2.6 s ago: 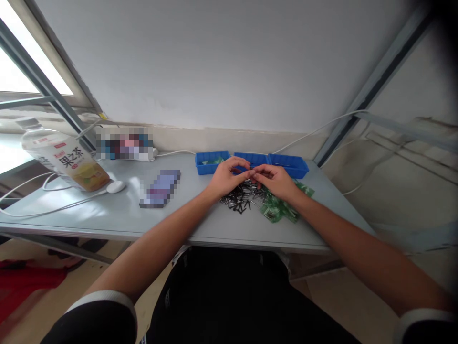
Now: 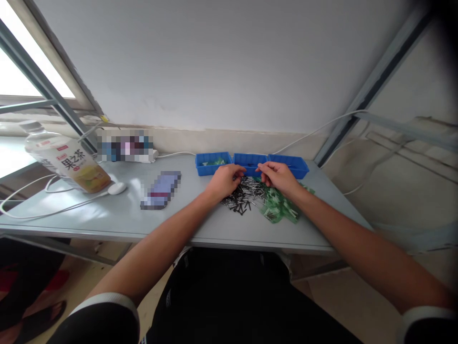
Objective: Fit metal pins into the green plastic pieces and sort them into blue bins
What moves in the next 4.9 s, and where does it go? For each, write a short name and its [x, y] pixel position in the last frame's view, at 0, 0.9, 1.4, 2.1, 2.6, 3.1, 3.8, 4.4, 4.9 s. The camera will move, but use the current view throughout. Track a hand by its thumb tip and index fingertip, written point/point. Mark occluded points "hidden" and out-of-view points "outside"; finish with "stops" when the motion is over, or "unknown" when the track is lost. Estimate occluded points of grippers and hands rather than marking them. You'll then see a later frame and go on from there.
small black metal pin: [243, 173] [251, 171] [247, 167] [256, 172] [248, 170] [251, 174] stops
left hand: [237, 180]/[247, 173] [253, 175]/[252, 166] [249, 167]/[249, 167] [258, 180]/[260, 170] [249, 173]/[247, 170] [251, 178]/[249, 176] [250, 174]/[248, 171] [254, 175]/[253, 173] [254, 177]/[253, 175]
right hand: [258, 164]/[257, 172] [252, 178]/[252, 171] [257, 170]/[254, 165] [257, 172]/[259, 173] [258, 172]/[256, 171] [254, 175]/[253, 167] stops

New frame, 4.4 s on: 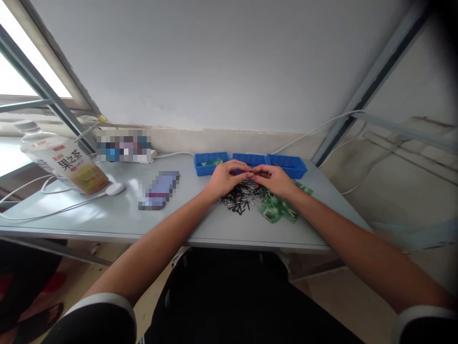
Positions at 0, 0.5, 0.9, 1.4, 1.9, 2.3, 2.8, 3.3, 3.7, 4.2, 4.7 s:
small black metal pin: [251, 172] [252, 173] [252, 172] [253, 172] [252, 172] [252, 172] [253, 172] [251, 168] [261, 164] hidden hidden
left hand: [252, 175]/[251, 173] [252, 177]/[252, 174] [252, 176]/[252, 172] [251, 175]/[251, 171] [252, 176]/[250, 174] [252, 176]/[254, 173] [251, 175]/[251, 173] [246, 167]/[249, 163] [243, 178]/[248, 175] [245, 179]/[249, 177] [248, 179]/[253, 179]
right hand: [250, 177]/[250, 175] [250, 178]/[250, 177] [250, 176]/[250, 176] [251, 176]/[251, 176] [250, 178]/[250, 176] [251, 175]/[249, 174] [252, 176]/[251, 174] [254, 171]/[255, 171] [262, 161]/[261, 168] [254, 188]/[248, 186] [255, 185]/[251, 185]

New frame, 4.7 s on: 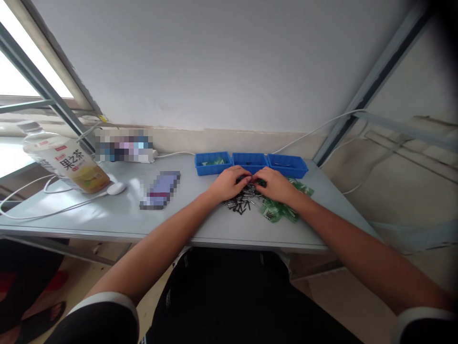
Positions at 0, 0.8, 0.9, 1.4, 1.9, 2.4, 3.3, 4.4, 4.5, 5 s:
left hand: [249, 179]/[253, 179] [246, 177]/[255, 172] [246, 175]/[252, 172] [245, 178]/[248, 177] [250, 177]/[248, 165] [252, 175]/[250, 173] [254, 180]/[255, 177] [247, 183]/[248, 179] stops
right hand: [256, 185]/[252, 185] [254, 177]/[254, 173] [254, 174]/[254, 172] [255, 177]/[252, 177] [253, 178]/[257, 175] [251, 179]/[249, 178] [252, 179]/[251, 178] [265, 163]/[267, 170] [262, 172]/[266, 174] [256, 183]/[263, 181]

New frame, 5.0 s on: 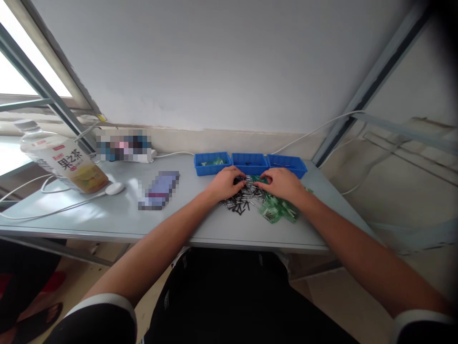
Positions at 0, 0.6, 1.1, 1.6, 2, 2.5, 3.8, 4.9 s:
translucent green plastic piece: [260, 179] [260, 179] [252, 174] [251, 170] [251, 168] [252, 173] [246, 166] [248, 171]
left hand: [245, 182]/[247, 179] [246, 182]/[248, 177] [250, 178]/[247, 181] [250, 177]/[250, 173] [247, 173]/[250, 160] [247, 176]/[249, 165] [244, 170]/[246, 163] [248, 172]/[247, 163]
right hand: [256, 183]/[262, 182] [264, 174]/[261, 176] [255, 173]/[256, 171] [254, 175]/[257, 171] [254, 174]/[258, 170] [254, 175]/[257, 170] [256, 171]/[258, 165] [255, 171]/[262, 167]

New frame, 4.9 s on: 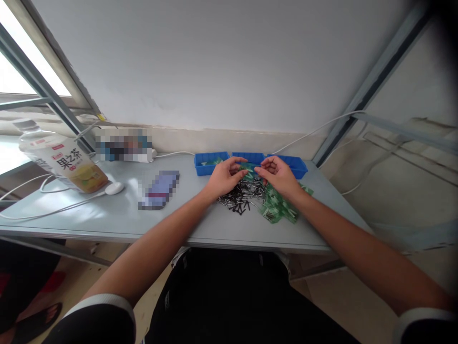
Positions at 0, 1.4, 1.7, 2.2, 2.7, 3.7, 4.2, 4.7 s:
translucent green plastic piece: [248, 171] [250, 168] [255, 167] [240, 164] [232, 163] [215, 162] stops
left hand: [248, 172]/[247, 163] [250, 176]/[249, 163] [252, 177]/[253, 168] [241, 166]/[240, 160] [224, 166]/[221, 165] [241, 171]/[243, 169] [246, 174]/[252, 170] [246, 174]/[255, 164]
right hand: [255, 171]/[262, 166] [252, 175]/[255, 171] [255, 172]/[263, 167] [257, 168]/[256, 168] [254, 172]/[252, 172] [252, 188]/[250, 188] [253, 176]/[256, 175] [257, 178]/[252, 161]

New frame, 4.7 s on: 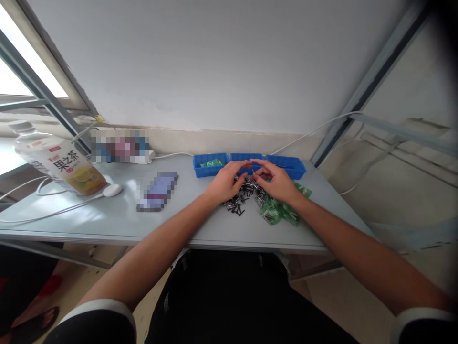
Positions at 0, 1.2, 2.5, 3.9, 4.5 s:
left hand: [245, 175]/[254, 165] [247, 179]/[246, 176] [250, 179]/[254, 165] [253, 179]/[254, 176] [254, 180]/[253, 177]
right hand: [255, 179]/[251, 161] [257, 173]/[253, 169] [251, 180]/[252, 168] [250, 181]/[251, 178] [250, 180]/[249, 179]

